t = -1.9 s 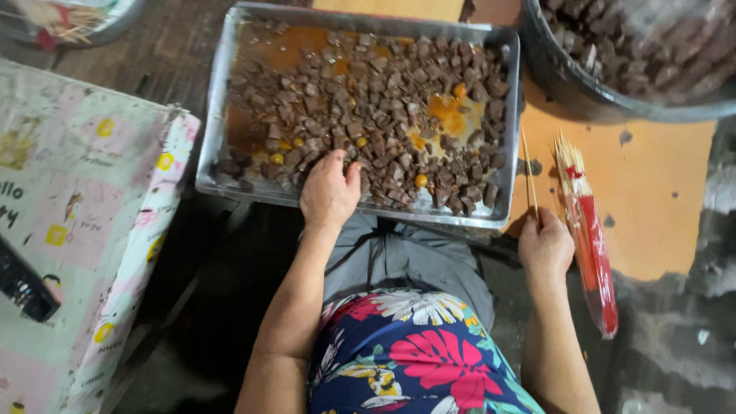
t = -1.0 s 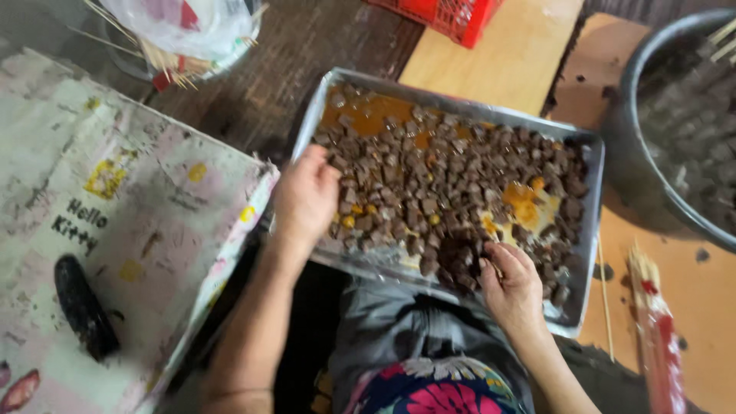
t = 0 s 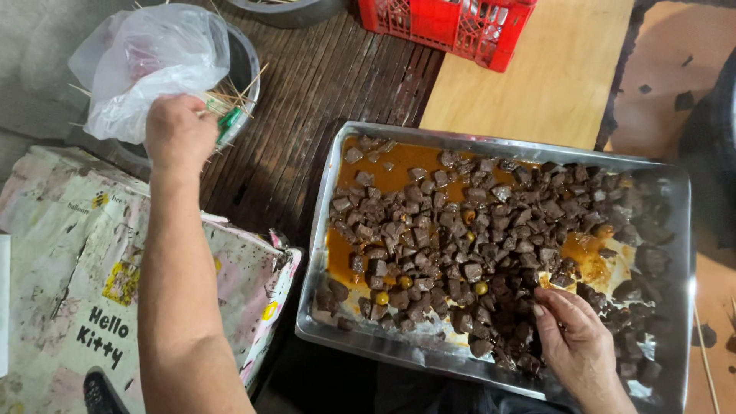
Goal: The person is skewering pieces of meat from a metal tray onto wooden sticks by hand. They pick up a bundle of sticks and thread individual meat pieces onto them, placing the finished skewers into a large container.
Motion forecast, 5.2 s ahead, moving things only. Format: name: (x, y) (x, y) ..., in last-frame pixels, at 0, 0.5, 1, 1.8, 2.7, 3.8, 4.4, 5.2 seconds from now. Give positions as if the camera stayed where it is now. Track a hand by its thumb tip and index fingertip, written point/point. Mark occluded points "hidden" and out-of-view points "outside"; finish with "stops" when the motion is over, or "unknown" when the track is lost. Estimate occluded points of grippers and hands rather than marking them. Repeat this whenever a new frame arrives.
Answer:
green and clear pack of skewers: (225, 118) (221, 119) (230, 118) (345, 197) (590, 399) outside outside outside
translucent plastic bag: (153, 67) (151, 71) (159, 71) (255, 122) stops
left hand: (208, 111)/(202, 104) (194, 121)/(193, 119) (213, 125)/(215, 123) (361, 234)/(366, 232) (536, 392)/(538, 367) (597, 360)/(578, 329) (584, 348)/(571, 322) (708, 413)/(699, 374)
right hand: (540, 310)/(541, 291) (541, 308)/(540, 291) (544, 314)/(545, 295) (373, 185)/(331, 205) outside/(613, 356) outside outside outside

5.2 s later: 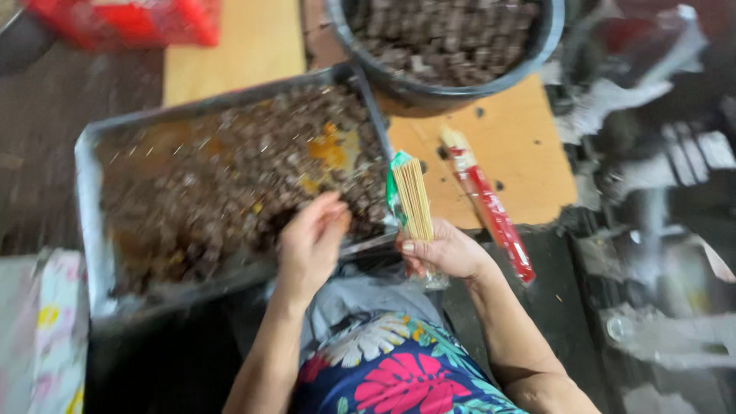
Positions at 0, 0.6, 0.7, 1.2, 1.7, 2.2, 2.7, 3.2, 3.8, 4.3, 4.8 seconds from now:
green and clear pack of skewers: (414, 213) (374, 241) (387, 246) (437, 220) (375, 247) (343, 253) (336, 258) (402, 219) (416, 174) (424, 203) (424, 203)
small green wrapper scrap: hidden (343, 188) (303, 170) (389, 225) (474, 279) stops
small bunch of wooden skewers: hidden hidden hidden hidden hidden (293, 232) (276, 240) (237, 234) (262, 253) (305, 250) (344, 222)
left hand: (343, 217)/(337, 196) (320, 200)/(327, 197) (295, 189)/(302, 185) (380, 236)/(380, 232) (345, 227)/(352, 216) (271, 218)/(281, 206) (268, 224)/(280, 226) (186, 219)/(199, 222) (227, 235)/(240, 242) (291, 234)/(302, 237) (212, 238)/(204, 228)
right hand: (406, 244)/(404, 248) (373, 274)/(365, 275) (380, 275)/(374, 277) (428, 254)/(420, 256) (372, 277)/(365, 279) (345, 284)/(344, 289) (341, 285)/(347, 291) (397, 248)/(403, 256) (417, 187)/(436, 159) (342, 286)/(332, 287) (373, 252)/(364, 251)

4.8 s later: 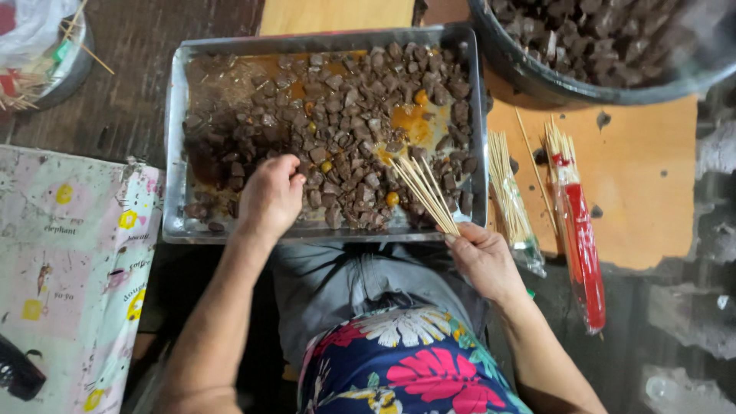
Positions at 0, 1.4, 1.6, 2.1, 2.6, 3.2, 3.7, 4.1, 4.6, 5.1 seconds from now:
small bunch of wooden skewers: (429, 198) (392, 187) (388, 188) (384, 181) (431, 174) (414, 183) (394, 191) (392, 198) (408, 191) (448, 178)
wooden skewer for meat cubes: hidden (360, 188) (356, 190) (356, 185) (400, 177) (386, 190) (357, 196) (361, 206) (377, 202) (414, 183)
brown meat cube: hidden (317, 141) (316, 144) (365, 171) (410, 196) (396, 207) (376, 215) (377, 225) (390, 220) (423, 202)
left hand: (302, 175)/(296, 164) (307, 140)/(318, 133) (307, 143)/(316, 136) (359, 186)/(363, 179) (285, 147)/(287, 134) (303, 134)/(299, 120) (306, 160)/(318, 148) (317, 177)/(333, 171) (353, 209)/(360, 190) (327, 160)/(340, 155)
right hand: (450, 237)/(439, 233) (398, 231)/(397, 226) (391, 231)/(389, 227) (383, 223)/(381, 221) (426, 218)/(425, 216) (415, 228)/(414, 226) (397, 237)/(392, 227) (400, 244)/(396, 238) (413, 234)/(410, 235) (440, 224)/(441, 225)

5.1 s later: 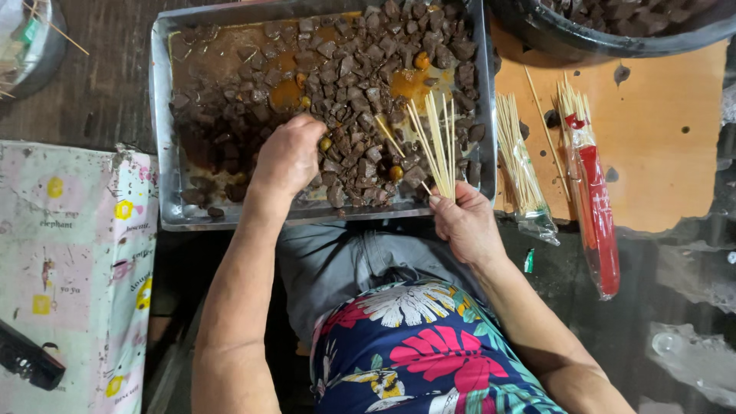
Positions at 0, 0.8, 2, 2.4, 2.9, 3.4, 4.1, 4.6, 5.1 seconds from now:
small bunch of wooden skewers: (439, 149) (412, 161) (381, 160) (417, 145) (402, 155) (434, 139) (443, 150) (420, 154) (391, 165)
wooden skewer for meat cubes: (404, 156) (371, 168) (352, 181) (376, 157) (363, 171) (396, 152) (403, 159) (382, 167) (351, 182)
brown meat cube: (414, 176) (390, 189) (360, 190) (389, 176) (379, 187) (406, 169) (416, 177) (396, 183) (374, 199)
brown meat cube: hidden (326, 137) (338, 171) (368, 152) (356, 165) (389, 144) (396, 153) (374, 162) (347, 181)
brown meat cube: hidden hidden hidden hidden hidden hidden hidden (322, 182) (298, 150)
left hand: (312, 138)/(325, 131) (322, 134)/(323, 125) (322, 143)/(322, 136) (246, 173)/(241, 159) (229, 180)/(231, 174) (227, 189)/(228, 182) (331, 192)/(318, 188) (315, 165)/(321, 166) (282, 142)/(287, 136)
right hand: (433, 199)/(434, 199) (411, 209)/(414, 209) (380, 211)/(381, 209) (410, 198)/(410, 200) (403, 204)/(403, 204) (425, 188)/(426, 185) (438, 198)/(436, 193) (421, 207)/(417, 202) (402, 215)/(396, 211)

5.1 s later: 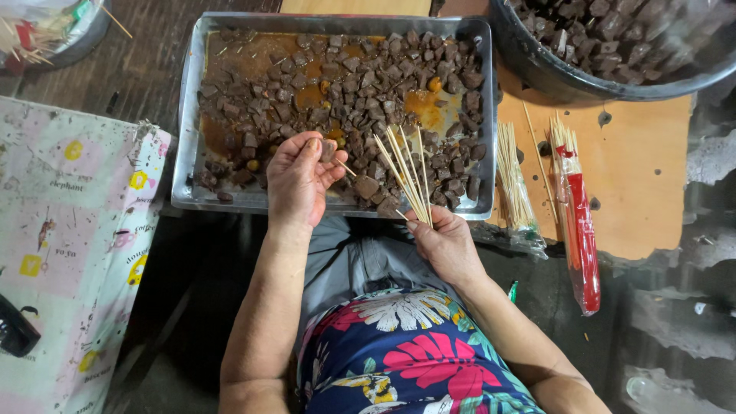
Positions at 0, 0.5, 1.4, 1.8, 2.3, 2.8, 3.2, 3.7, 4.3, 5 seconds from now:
small bunch of wooden skewers: (408, 176) (394, 179) (389, 176) (468, 155) (530, 141) (554, 142) (585, 147) (592, 152) (563, 156) (530, 91)
wooden skewer for meat cubes: (368, 187) (359, 192) (353, 186) (414, 163) (476, 141) (496, 140) (528, 146) (535, 150) (507, 158) (482, 104)
brown meat cube: (388, 206) (375, 208) (411, 189) (426, 181) (482, 163) (500, 159) (531, 161) (538, 166) (511, 173) (496, 161)
brown meat cube: (365, 186) (353, 187) (393, 168) (411, 159) (473, 135) (492, 129) (526, 131) (534, 135) (503, 145) (486, 137)
brown meat cube: (327, 149) (333, 160) (332, 160) (397, 139) (467, 113) (487, 107) (521, 108) (529, 111) (495, 123) (478, 117)
left hand: (313, 140)/(318, 136) (322, 152)/(327, 145) (354, 164)/(354, 164) (358, 117)/(344, 95) (438, 68)/(432, 51) (455, 65)/(454, 39) (462, 126)/(457, 117) (500, 64)/(496, 41) (451, 153)/(431, 149) (337, 73)/(338, 70)
right hand: (412, 225)/(407, 220) (396, 227)/(391, 222) (383, 223)/(381, 215) (450, 203)/(452, 201) (503, 184)/(503, 179) (520, 181)/(521, 179) (548, 184)/(550, 182) (555, 189)/(558, 185) (531, 195)/(533, 190) (509, 131)/(509, 122)

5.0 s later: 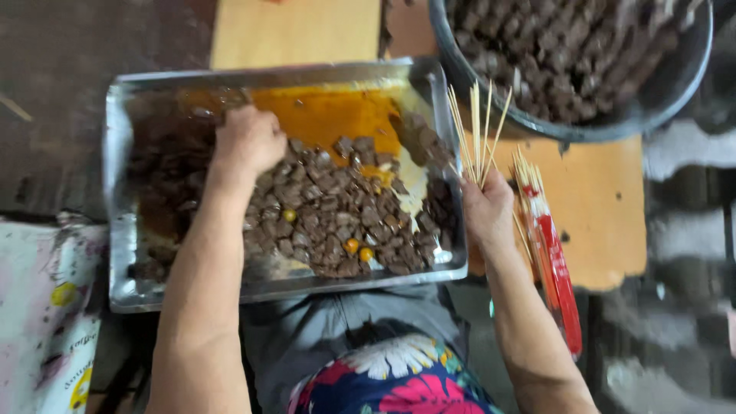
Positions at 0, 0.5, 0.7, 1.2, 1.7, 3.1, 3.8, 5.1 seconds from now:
small bunch of wooden skewers: (477, 136) (482, 178) (488, 187) (429, 130) (467, 129) (472, 202) (402, 216) (351, 210)
wooden skewer for meat cubes: (434, 147) (439, 183) (439, 195) (431, 157) (433, 147) (438, 136) stops
brown meat cube: (455, 202) (445, 194) (443, 206) (433, 157) (432, 145) (437, 137) stops
brown meat cube: (442, 179) (432, 173) (431, 183) (411, 151) (417, 133) (413, 138) stops
brown meat cube: (432, 160) (421, 156) (421, 166) (394, 147) (403, 124) (395, 139) stops
brown meat cube: hidden hidden hidden hidden hidden hidden (289, 179) (324, 238)
left hand: (281, 134)/(282, 129) (288, 152)/(282, 148) (287, 157)/(280, 155) (288, 160)/(281, 154) (390, 195)/(393, 176) (372, 191)/(384, 178) (294, 188)/(297, 168) (325, 235)/(322, 226)
right hand: (463, 175)/(461, 167) (461, 215)/(461, 211) (466, 225)/(464, 221) (464, 160)/(464, 155) (495, 172)/(496, 168) (470, 245)/(462, 255) (402, 263)/(399, 261) (353, 260)/(348, 257)

